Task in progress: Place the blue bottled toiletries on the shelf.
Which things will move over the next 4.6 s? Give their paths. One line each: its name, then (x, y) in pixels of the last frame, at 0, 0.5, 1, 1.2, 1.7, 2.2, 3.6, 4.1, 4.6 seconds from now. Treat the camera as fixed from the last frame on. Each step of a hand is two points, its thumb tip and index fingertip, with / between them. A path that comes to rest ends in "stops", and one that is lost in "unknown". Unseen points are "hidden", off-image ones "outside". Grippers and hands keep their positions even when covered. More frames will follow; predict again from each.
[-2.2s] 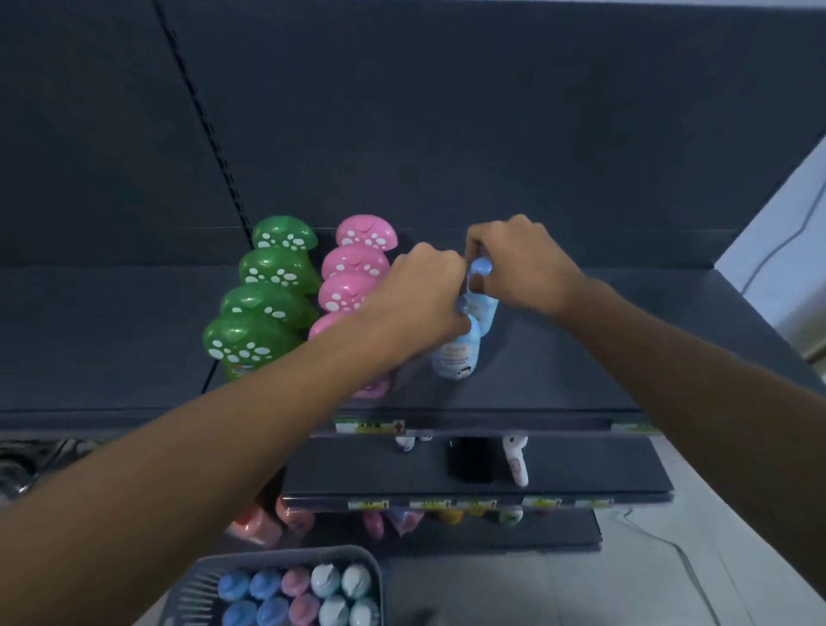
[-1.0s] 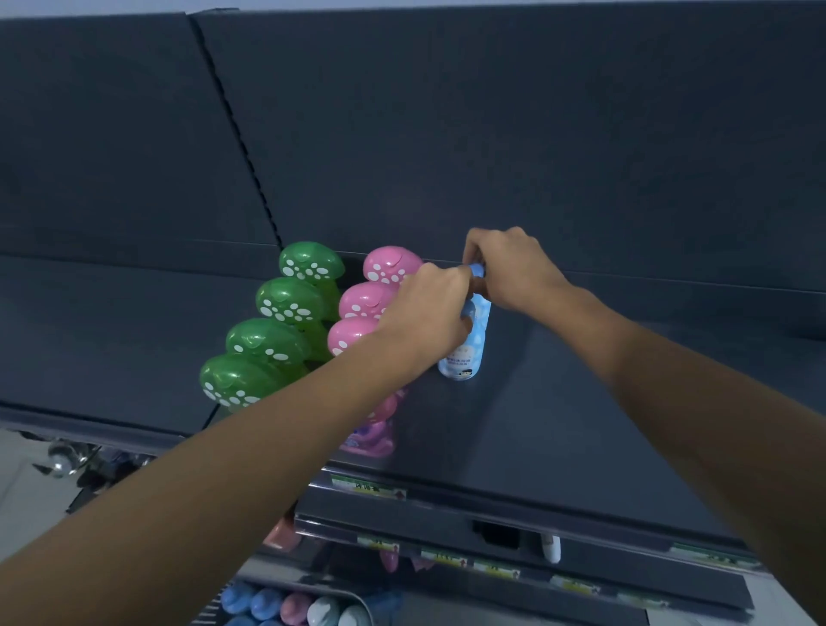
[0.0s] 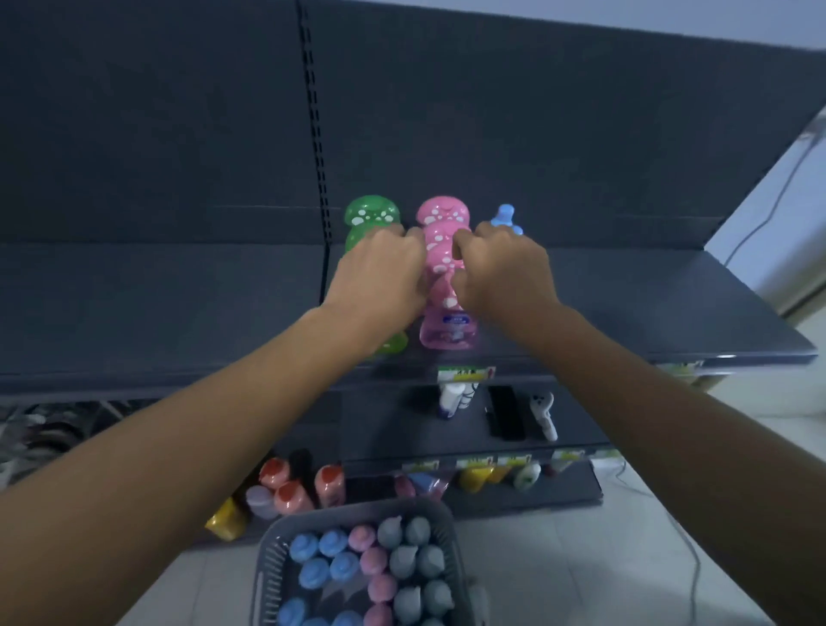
light blue toiletry bottle: (343, 565) (343, 565) (343, 565) (343, 565) (333, 571) (350, 540) (570, 336) (546, 287) (548, 281)
light blue toiletry bottle: (314, 573) (314, 573) hidden hidden hidden hidden (542, 369) (549, 344) (545, 318)
left hand: (423, 270)/(412, 252) (306, 478)/(310, 459) (302, 581)/(306, 562) (306, 574)/(312, 553) (306, 563)/(310, 552) (313, 524)/(317, 510) (546, 321)/(547, 311) (557, 289)/(566, 278) (551, 277)/(550, 265)
right hand: (470, 266)/(468, 254) (366, 477)/(366, 457) (358, 584)/(354, 554) (346, 571)/(338, 550) (338, 567)/(331, 545) (354, 542)/(348, 513) (562, 301)/(572, 293) (549, 261)/(540, 257) (548, 260)/(550, 255)

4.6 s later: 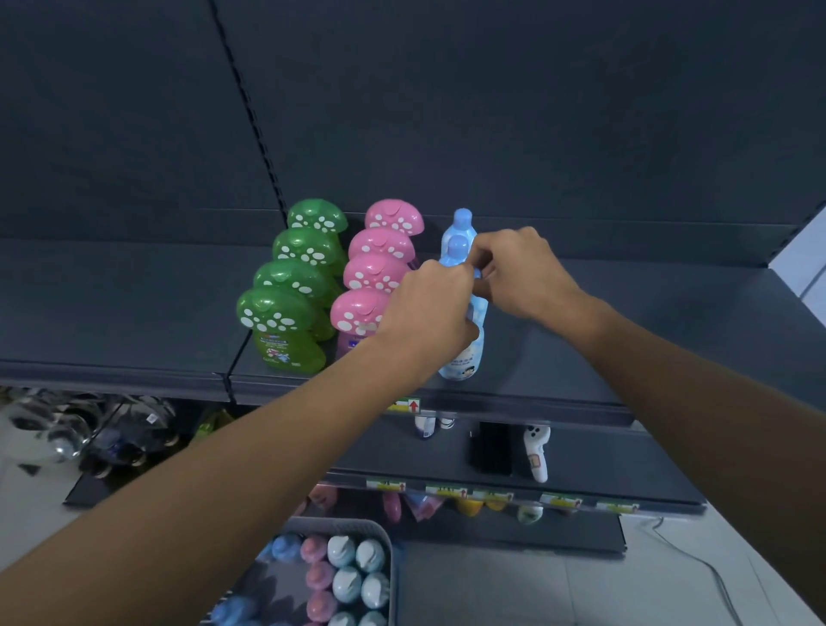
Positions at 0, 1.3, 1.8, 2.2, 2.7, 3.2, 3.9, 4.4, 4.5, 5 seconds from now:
light blue toiletry bottle: outside outside outside outside outside outside (269, 602) (252, 562) (256, 548) (317, 505)
light blue toiletry bottle: (232, 611) (232, 611) (232, 611) (232, 611) hidden hidden hidden hidden hidden (217, 514)
left hand: (462, 306)/(460, 291) (315, 316)/(310, 295) (168, 431)/(164, 410) (184, 515)/(185, 506) (211, 603)/(223, 581) (218, 603)/(223, 602) (213, 566)/(222, 560) (187, 525)/(206, 516) (186, 514)/(208, 501) (210, 459)/(191, 471)
right hand: (476, 281)/(476, 276) (381, 287)/(379, 277) (219, 427)/(230, 410) (235, 512)/(241, 494) (256, 617)/(266, 596) outside/(269, 620) (262, 603)/(266, 585) (237, 564)/(245, 545) (239, 550)/(245, 530) (303, 498)/(317, 473)

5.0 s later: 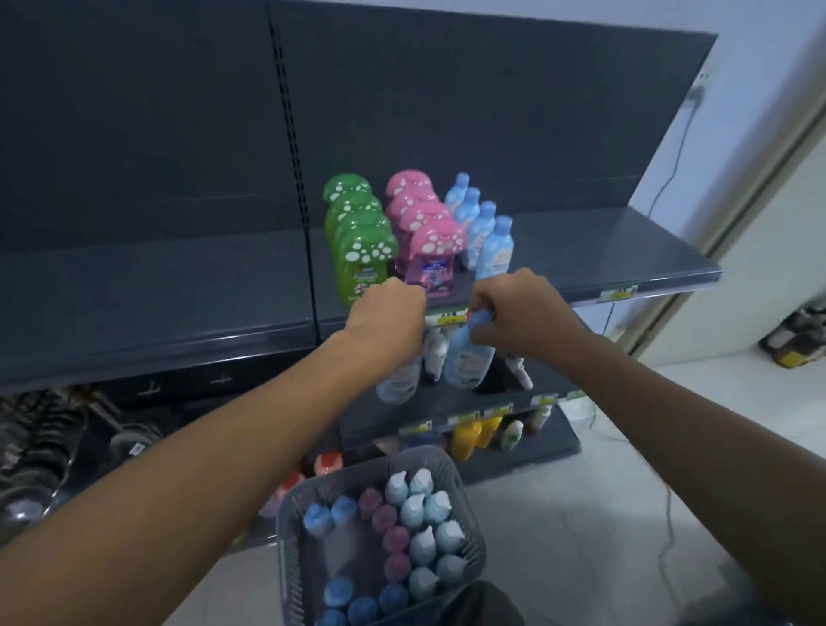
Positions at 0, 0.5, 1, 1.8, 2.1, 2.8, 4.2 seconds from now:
light blue toiletry bottle: (469, 352) (564, 268) (572, 210) (526, 192) (513, 194) (504, 191) (494, 190)
light blue toiletry bottle: (399, 379) (532, 308) (570, 236) (530, 212) (517, 215) (513, 215) (507, 207)
left hand: (399, 329)/(399, 331) (535, 277)/(527, 261) (567, 207)/(561, 199) (529, 190)/(524, 185) (516, 190)/(511, 186) (512, 186)/(511, 183) (370, 309)/(370, 305)
right hand: (479, 330)/(481, 314) (570, 245)/(570, 237) (574, 192)/(574, 184) (527, 174)/(525, 166) (512, 176)/(511, 170) (503, 180)/(500, 175) (409, 321)/(408, 313)

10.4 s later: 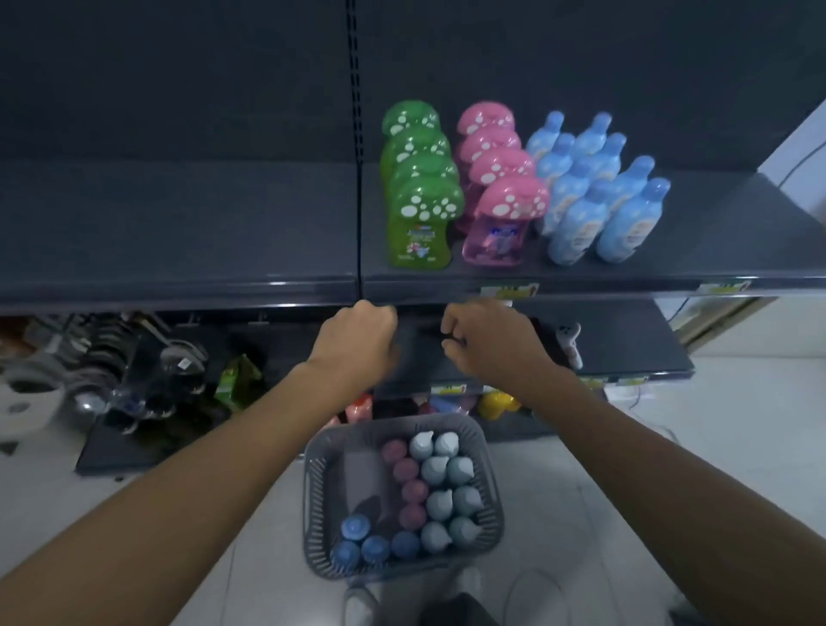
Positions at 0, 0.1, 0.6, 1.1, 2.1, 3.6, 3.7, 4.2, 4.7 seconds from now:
light blue toiletry bottle: (374, 550) (374, 550) (374, 550) (374, 550) (374, 530) (548, 349) (574, 338) (720, 262) (721, 180)
light blue toiletry bottle: (355, 527) (355, 527) (355, 527) (362, 524) (359, 513) (496, 344) (523, 334) (687, 281) (713, 210)
left hand: (392, 341)/(382, 333) (378, 376)/(370, 367) (352, 481)/(349, 469) (357, 526)/(359, 514) (348, 517)/(352, 508) (514, 317)/(509, 293) (545, 304)/(539, 280) (706, 244)/(694, 230) (728, 174)/(723, 167)
right hand: (447, 341)/(448, 331) (429, 369)/(429, 359) (396, 471)/(395, 457) (372, 541)/(377, 526) (376, 525)/(375, 515) (570, 331)/(565, 313) (599, 317)/(595, 299) (750, 236)/(750, 224) (751, 150)/(746, 141)

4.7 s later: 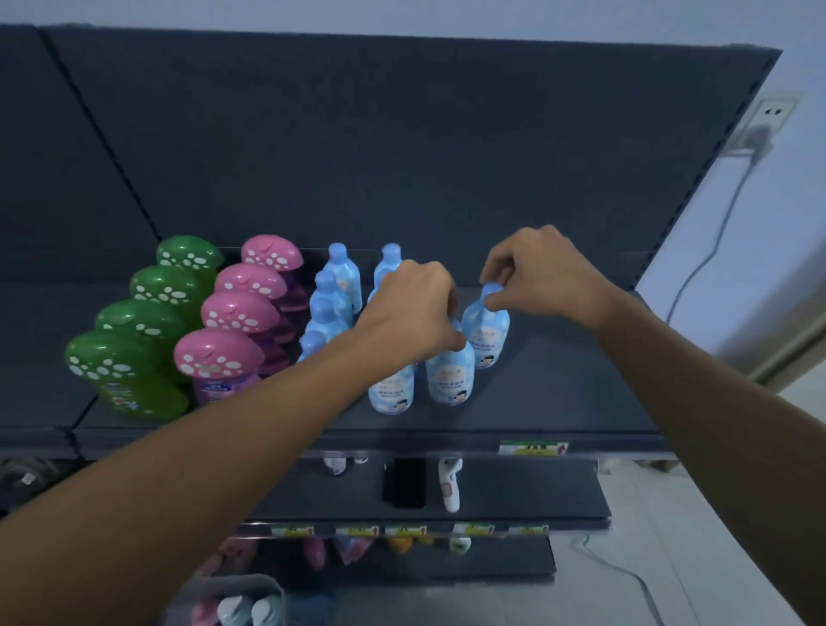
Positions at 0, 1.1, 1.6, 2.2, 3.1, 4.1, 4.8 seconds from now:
light blue toiletry bottle: (484, 328) (452, 271) (454, 266) (420, 280) (420, 280) hidden hidden
light blue toiletry bottle: (450, 370) (444, 309) (445, 311) (434, 304) (434, 304) hidden hidden
left hand: (456, 331)/(449, 323) (448, 272)/(447, 265) (457, 278)/(451, 265) (336, 246)/(334, 247) (45, 527)/(50, 520) outside outside
right hand: (494, 301)/(488, 290) (444, 255)/(445, 247) (445, 249)/(444, 238) (394, 246)/(385, 238) (117, 534)/(124, 516) outside outside

